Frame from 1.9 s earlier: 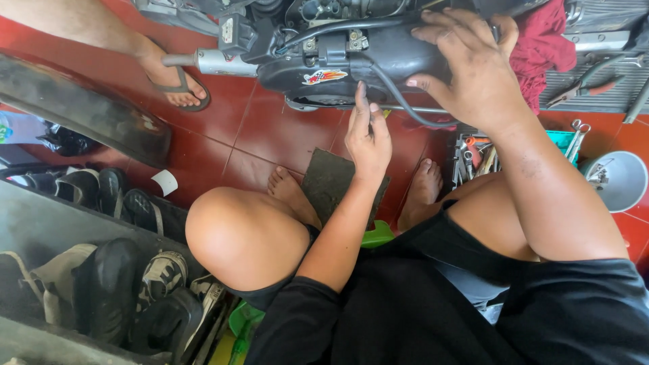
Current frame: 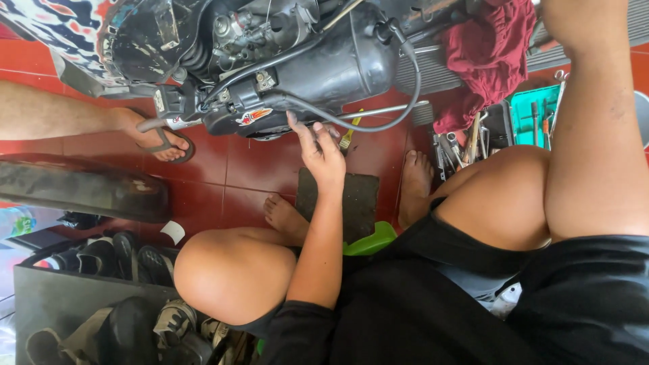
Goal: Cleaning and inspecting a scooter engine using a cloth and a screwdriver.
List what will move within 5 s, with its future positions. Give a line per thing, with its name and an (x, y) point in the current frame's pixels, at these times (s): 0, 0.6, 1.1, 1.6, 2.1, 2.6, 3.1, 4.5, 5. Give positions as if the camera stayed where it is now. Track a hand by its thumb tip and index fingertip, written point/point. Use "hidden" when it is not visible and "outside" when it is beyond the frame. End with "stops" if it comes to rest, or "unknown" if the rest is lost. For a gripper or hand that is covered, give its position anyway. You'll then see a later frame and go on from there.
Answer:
red cloth: (489, 56) (471, 62) (513, 45) (601, 8) (433, 140) (448, 117) (481, 99) hidden (355, 66)
left hand: (315, 127)/(289, 110) (318, 128)/(285, 112) (320, 129)/(280, 122) (348, 148)/(339, 136) (419, 151)/(420, 135) (412, 132)/(406, 95) (404, 126)/(402, 106) (340, 151)/(340, 124) (346, 156)/(339, 113)

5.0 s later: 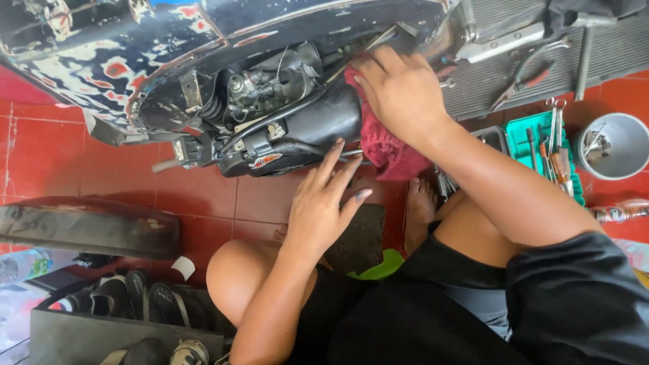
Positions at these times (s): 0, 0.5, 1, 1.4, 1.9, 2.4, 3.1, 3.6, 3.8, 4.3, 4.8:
red cloth: (385, 137) (397, 135) (395, 142) (386, 152) (400, 177) (380, 198) (371, 173) (373, 174) (376, 172) (459, 125) (406, 154)
left hand: (365, 193)/(358, 155) (369, 192)/(349, 140) (376, 195)/(358, 142) (375, 195)/(355, 141) (393, 228)/(388, 178) (375, 210)/(358, 172) (333, 204)/(301, 156) (331, 192)/(304, 155) (336, 195)/(306, 154) (336, 193)/(298, 155) (338, 207)/(301, 162)
right hand: (360, 78)/(361, 64) (385, 116)/(383, 107) (389, 93)/(389, 74) (373, 102)/(372, 91) (390, 236)/(378, 230) (409, 212)/(393, 177) (390, 193)/(376, 113) (392, 176)/(386, 134) (399, 181)/(394, 154) (490, 108)/(489, 86) (410, 129)/(413, 110)

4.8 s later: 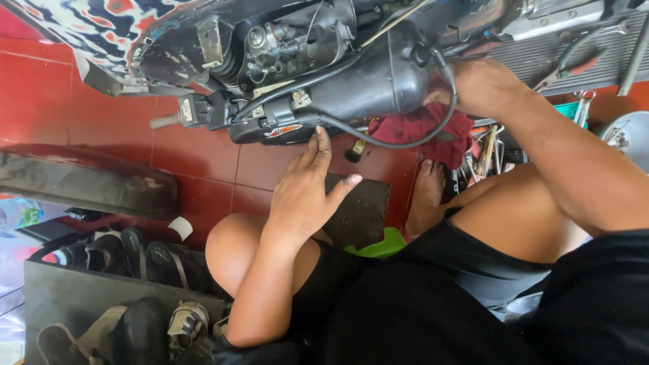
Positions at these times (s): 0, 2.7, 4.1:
red cloth: (426, 130) (449, 88) (440, 113)
left hand: (355, 179)/(318, 130) (359, 127)/(366, 95) (368, 142)/(361, 111)
right hand: (433, 103)/(438, 81) (432, 46)/(424, 23) (439, 77)/(457, 58)

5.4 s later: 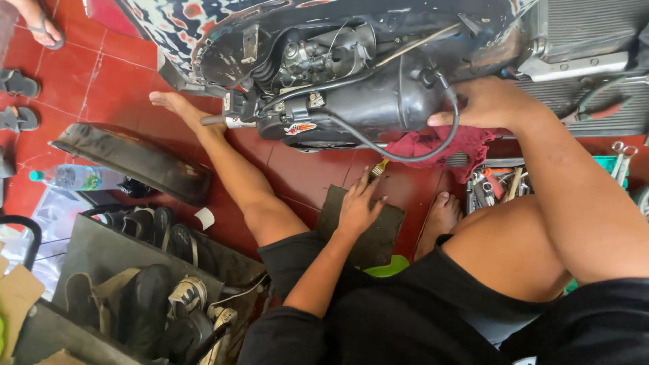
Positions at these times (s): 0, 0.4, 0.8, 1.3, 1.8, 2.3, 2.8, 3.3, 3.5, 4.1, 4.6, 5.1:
red cloth: (446, 145) (457, 134) (467, 124) (495, 154) (476, 204) (428, 229) (426, 229) (443, 246) (446, 229) (418, 161) (428, 164) (432, 169)
left hand: (384, 200)/(380, 177) (365, 218)/(358, 202) (383, 220)/(378, 200) (398, 207)/(403, 159) (421, 220)/(415, 211) (403, 220)/(405, 219) (394, 213)/(413, 205) (389, 219)/(414, 200) (392, 208)/(411, 188) (379, 163)/(378, 134) (406, 179)/(394, 110) (402, 177)/(405, 138)
right hand: (431, 125)/(451, 112) (462, 130)/(485, 125) (485, 106)/(493, 101) (473, 143)/(469, 146) (464, 182)/(454, 176) (444, 175)/(445, 156) (455, 158)/(456, 150) (445, 161)/(447, 149) (450, 169)/(443, 160) (417, 197)/(395, 158) (439, 151)/(431, 118) (446, 146)/(446, 107)

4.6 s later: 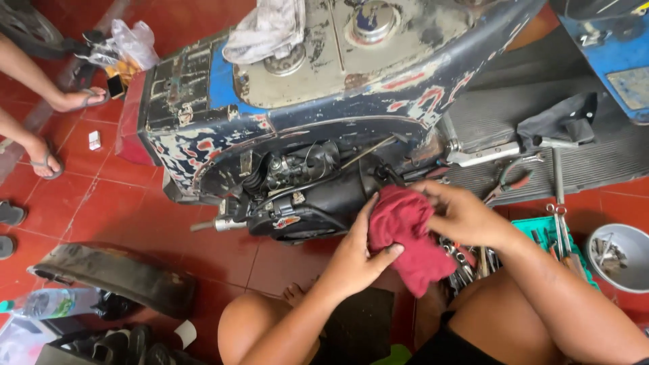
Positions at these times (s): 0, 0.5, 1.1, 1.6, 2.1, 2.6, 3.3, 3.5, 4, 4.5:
red cloth: (408, 233) (411, 237) (375, 182) (367, 179) (471, 190) (414, 223) (496, 131) stops
left hand: (396, 246)/(376, 193) (391, 245)/(387, 214) (371, 240)/(366, 207) (368, 233)/(358, 197) (402, 248)/(395, 206) (447, 224)/(438, 211) (425, 250)/(431, 223) (406, 283)/(415, 252) (370, 305)/(376, 268) (360, 301)/(365, 263)
right hand: (415, 221)/(404, 197) (420, 217)/(414, 188) (379, 201)/(376, 177) (374, 193)/(373, 155) (493, 178)/(496, 185) (455, 231)/(450, 205) (506, 171)/(500, 158) (493, 202)/(487, 192) (520, 204)/(510, 187) (495, 166)/(517, 138)

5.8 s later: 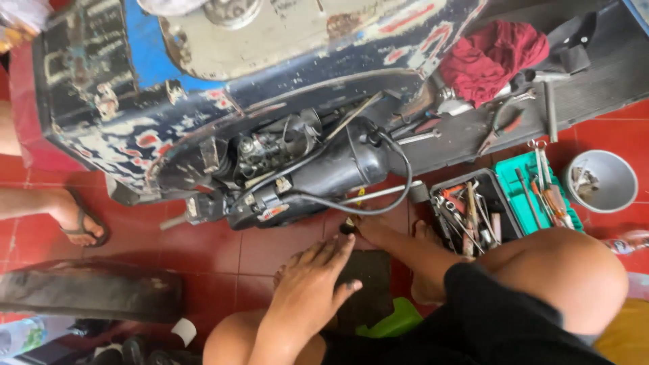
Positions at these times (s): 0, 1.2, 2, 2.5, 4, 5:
small yellow-handled brush: (351, 219) (366, 165) (371, 135) (375, 165) (394, 174) (402, 206)
left hand: (354, 285)/(349, 237) (352, 231)/(342, 192) (358, 230)/(338, 187) (356, 232)/(337, 189) (379, 229)/(376, 194) (384, 214)/(374, 185)
right hand: (360, 228)/(354, 218) (383, 171)/(388, 170) (389, 145)/(392, 143) (388, 160)/(389, 160) (417, 180)/(411, 179) (409, 198)/(408, 197)

